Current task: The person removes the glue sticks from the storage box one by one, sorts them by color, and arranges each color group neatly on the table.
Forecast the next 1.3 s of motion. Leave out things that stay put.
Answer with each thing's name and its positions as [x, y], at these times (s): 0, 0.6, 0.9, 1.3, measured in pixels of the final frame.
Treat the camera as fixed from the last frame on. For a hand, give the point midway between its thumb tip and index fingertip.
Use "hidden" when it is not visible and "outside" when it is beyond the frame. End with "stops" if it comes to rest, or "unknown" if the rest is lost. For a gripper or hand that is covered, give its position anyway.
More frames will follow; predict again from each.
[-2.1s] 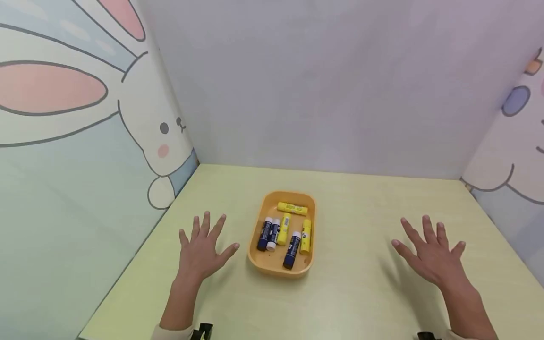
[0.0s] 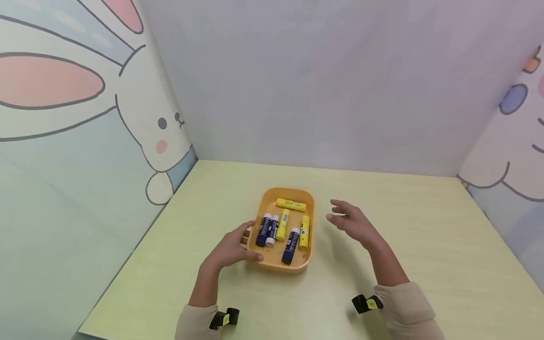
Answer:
right hand: [331, 210] [312, 210] [305, 209] [292, 210]

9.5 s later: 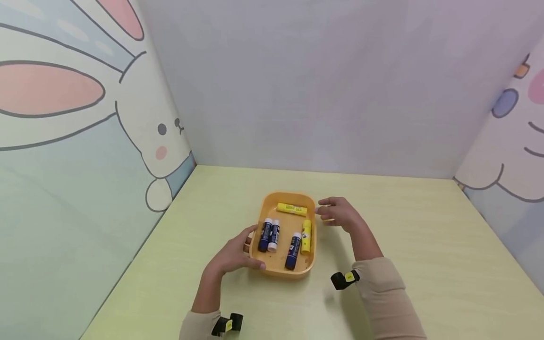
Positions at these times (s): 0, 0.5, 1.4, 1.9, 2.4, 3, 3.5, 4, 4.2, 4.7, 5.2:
dark blue glue stick: [293, 251] [293, 251] [293, 251] [291, 252] [290, 252] [291, 251] [291, 251] [292, 253] [292, 253] [289, 250] [286, 240]
right hand: [319, 207] [307, 210] [285, 221] [280, 220] [279, 222] [284, 234] [283, 240] [283, 245] [282, 245] [280, 240] [280, 228]

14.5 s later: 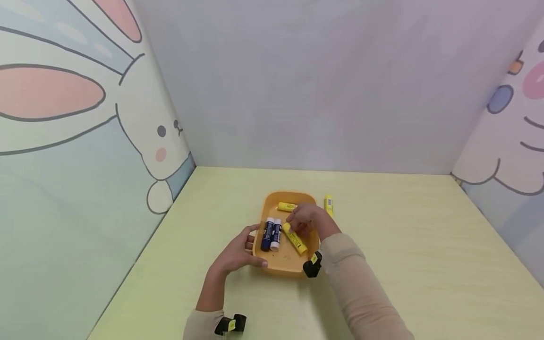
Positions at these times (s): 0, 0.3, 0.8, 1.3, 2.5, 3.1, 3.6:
yellow glue stick: [295, 239] [297, 240] [297, 241] [294, 238] [301, 228] [314, 225] [328, 221]
right hand: [288, 228] [290, 232] [290, 233] [289, 230] [299, 219] [314, 214] [329, 208]

